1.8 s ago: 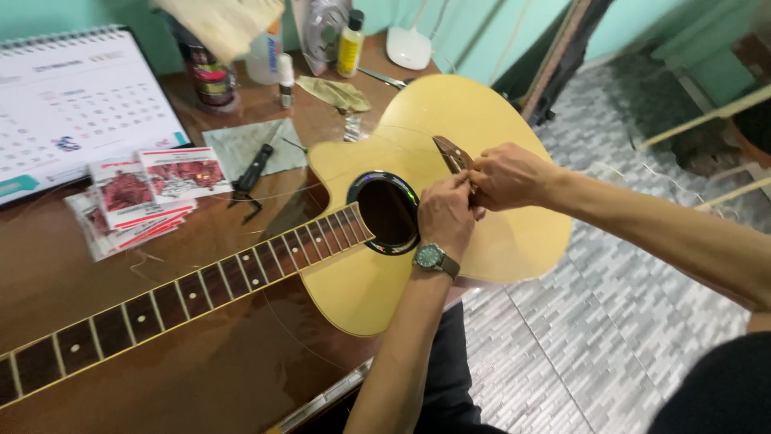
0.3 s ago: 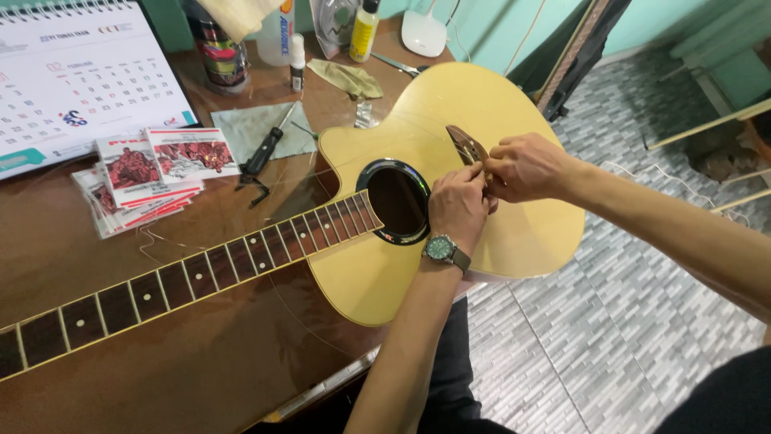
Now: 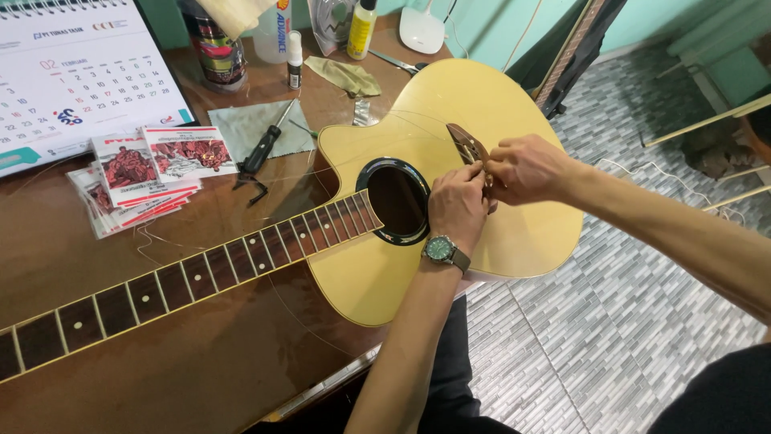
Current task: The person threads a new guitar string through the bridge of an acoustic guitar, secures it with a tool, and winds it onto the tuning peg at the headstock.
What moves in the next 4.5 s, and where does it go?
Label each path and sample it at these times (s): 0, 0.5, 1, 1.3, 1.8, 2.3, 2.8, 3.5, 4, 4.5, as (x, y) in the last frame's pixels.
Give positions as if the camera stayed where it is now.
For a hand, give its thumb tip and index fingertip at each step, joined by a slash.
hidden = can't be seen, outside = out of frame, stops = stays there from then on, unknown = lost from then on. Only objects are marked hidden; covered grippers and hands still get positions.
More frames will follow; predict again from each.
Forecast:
thin metal guitar string: (289, 311) (288, 309) (285, 305) (287, 302) (300, 292) (302, 293) (302, 291) (301, 295) stops

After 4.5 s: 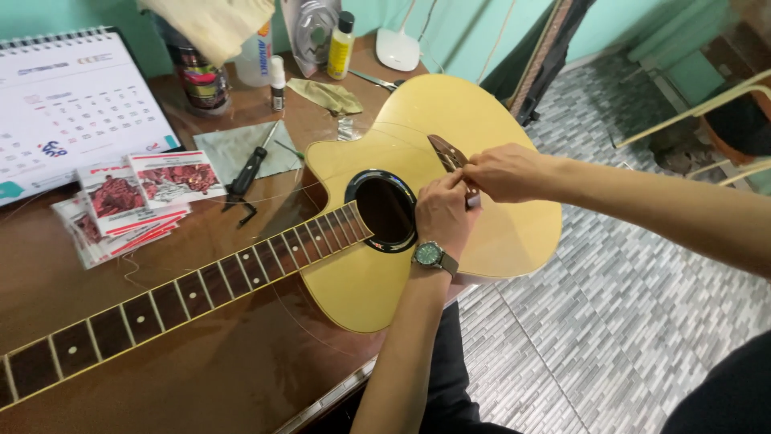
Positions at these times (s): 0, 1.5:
right hand: (482, 183)/(478, 177) (479, 166)/(485, 183)

